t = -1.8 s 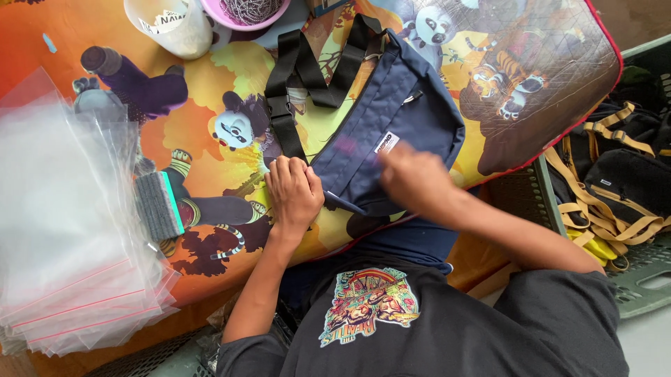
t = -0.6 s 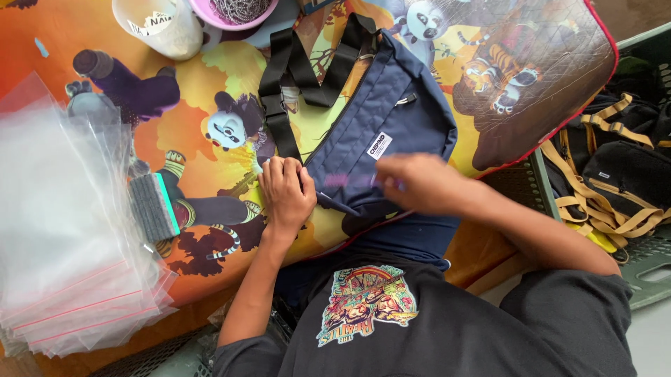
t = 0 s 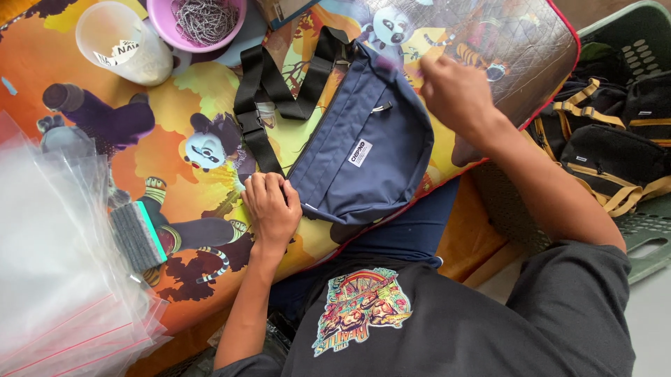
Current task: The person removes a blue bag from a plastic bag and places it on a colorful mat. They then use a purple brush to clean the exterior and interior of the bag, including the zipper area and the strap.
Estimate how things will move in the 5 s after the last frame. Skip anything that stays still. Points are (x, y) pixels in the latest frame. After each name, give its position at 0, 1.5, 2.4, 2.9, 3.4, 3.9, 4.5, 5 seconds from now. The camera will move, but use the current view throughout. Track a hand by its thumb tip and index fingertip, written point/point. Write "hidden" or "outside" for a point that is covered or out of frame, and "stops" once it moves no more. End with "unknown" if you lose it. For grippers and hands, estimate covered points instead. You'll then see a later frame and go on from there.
navy blue waist bag with black strap: (365, 145) (365, 151) (375, 158) (369, 150) (370, 154) (372, 150) (370, 145) (369, 142)
purple toothbrush: (407, 66) (376, 179) (416, 219) (418, 218) (423, 232) (429, 180) (468, 118) (434, 137)
right hand: (428, 75)/(427, 73) (398, 188)/(395, 181) (449, 214)/(439, 218) (443, 225)/(439, 227) (454, 227)/(449, 235) (453, 189)/(449, 191) (486, 131)/(489, 134) (452, 152)/(453, 139)

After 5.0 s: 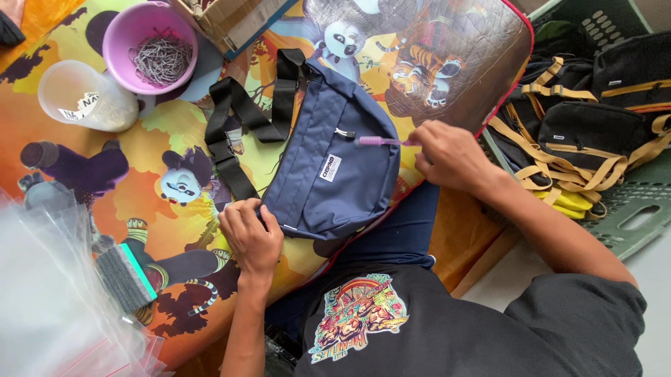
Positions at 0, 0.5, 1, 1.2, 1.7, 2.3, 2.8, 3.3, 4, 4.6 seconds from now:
navy blue waist bag with black strap: (333, 157) (329, 156) (311, 180) (288, 171) (312, 163) (272, 109) (318, 120) (320, 133) (311, 133) (313, 133)
purple toothbrush: (396, 142) (378, 150) (354, 148) (365, 131) (395, 81) (414, 92) (425, 98) (313, 155) (297, 192) (312, 146)
left hand: (259, 207)/(258, 204) (290, 239)/(289, 206) (243, 231)/(242, 224) (209, 207)/(192, 190) (228, 233)/(231, 227) (259, 207)/(262, 193) (283, 198)/(272, 181) (275, 195)/(260, 191) (260, 186)/(254, 197) (266, 187)/(258, 197)
right hand: (417, 155)/(415, 142) (388, 144)/(379, 138) (359, 161)/(348, 153) (343, 160)/(348, 157) (370, 95)/(373, 100) (331, 106)/(338, 127) (405, 102)/(425, 106) (331, 160)/(321, 149) (313, 191)/(314, 194) (329, 147)/(325, 144)

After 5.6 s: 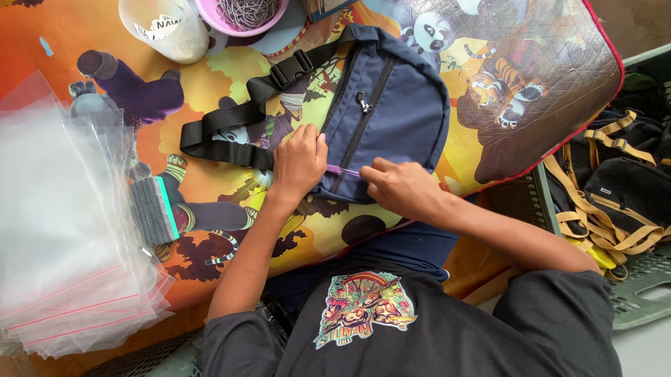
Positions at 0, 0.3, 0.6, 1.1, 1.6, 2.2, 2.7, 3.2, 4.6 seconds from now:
navy blue waist bag with black strap: (384, 115) (379, 120) (382, 116) (387, 116) (392, 125) (392, 127) (386, 125) (390, 124) (394, 125)
purple toothbrush: (354, 174) (393, 58) (364, 135) (390, 159) (480, 145) (469, 112) (411, 64) (471, 135) (460, 121)
left hand: (323, 137)/(316, 142) (322, 138)/(314, 143) (321, 137)/(314, 143) (350, 166)/(357, 159) (343, 171)/(367, 160) (342, 175)/(370, 164) (344, 180)/(368, 163) (346, 175)/(365, 160) (336, 176)/(366, 147)
right hand: (374, 185)/(370, 180) (405, 76)/(407, 67) (384, 158)/(377, 152) (411, 172)/(407, 169) (495, 166)/(492, 164) (476, 132)/(473, 123) (422, 73)/(416, 75) (480, 157)/(480, 151) (472, 139)/(470, 128)

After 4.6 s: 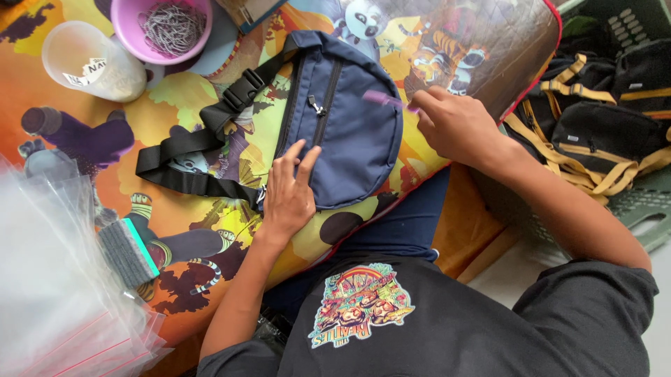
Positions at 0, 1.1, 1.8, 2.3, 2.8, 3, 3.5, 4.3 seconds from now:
navy blue waist bag with black strap: (341, 120) (329, 116) (325, 124) (328, 131) (321, 162) (324, 167) (308, 176) (326, 181)
purple toothbrush: (401, 104) (291, 154) (322, 113) (373, 37) (378, 47) stops
left hand: (298, 181)/(318, 148) (270, 179)/(258, 161) (262, 182)/(262, 172) (243, 194)/(228, 181) (235, 200)/(208, 182) (253, 180)/(228, 160) (236, 118)/(226, 103) (235, 115)/(241, 93)
right hand: (419, 118)/(415, 108) (334, 150)/(321, 147) (368, 114)/(350, 112) (384, 38)/(383, 18) (336, 93)/(355, 70) (286, 111)/(270, 78) (258, 106)/(237, 81) (262, 92)/(278, 63)

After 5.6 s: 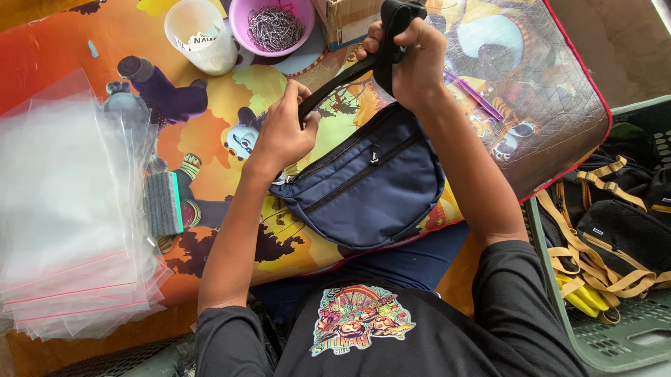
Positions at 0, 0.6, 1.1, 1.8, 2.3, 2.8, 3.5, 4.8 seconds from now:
navy blue waist bag with black strap: (369, 182) (369, 179) (365, 171) (337, 185) (340, 175) (343, 169) (346, 173) (356, 188)
left hand: (312, 116)/(307, 103) (303, 137)/(294, 133) (304, 142)/(293, 141) (233, 119)/(235, 129) (203, 117)/(216, 125) (214, 126)/(214, 145) (234, 134)/(231, 151) (275, 123)/(266, 132)
right hand: (399, 40)/(390, 31) (415, 26)/(433, 24) (408, 11)/(406, 22) (384, 65)/(409, 41) (487, 1)/(479, 24) outside/(503, 31) outside/(488, 14) (398, 51)/(410, 25)

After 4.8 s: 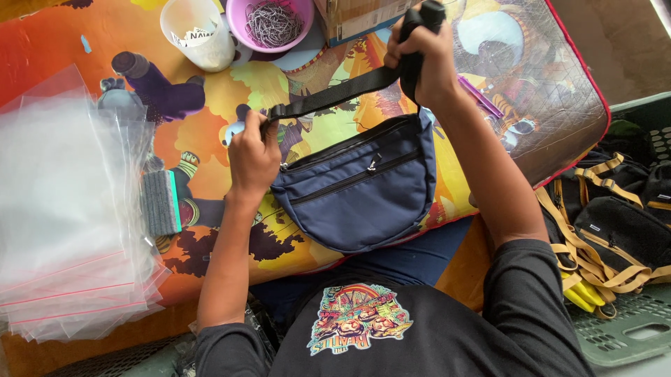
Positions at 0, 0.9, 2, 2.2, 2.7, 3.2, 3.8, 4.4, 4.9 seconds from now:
navy blue waist bag with black strap: (360, 185) (347, 193) (353, 202) (348, 197) (344, 188) (346, 198) (334, 135) (343, 125) (344, 124)
left hand: (277, 119)/(267, 129) (319, 155)/(313, 155) (318, 149)/(318, 150) (312, 148)/(315, 153) (321, 144)/(318, 142) (314, 178)/(300, 155) (303, 183)/(301, 176) (307, 205)/(306, 181) (299, 191)/(288, 178)
right hand: (403, 46)/(415, 20) (327, 85)/(337, 75) (345, 176)/(327, 169) (337, 177)/(316, 169) (337, 175)/(366, 168) (366, 189)/(383, 151) (393, 136)/(396, 134) (401, 168)/(401, 130) (405, 149)/(411, 131)

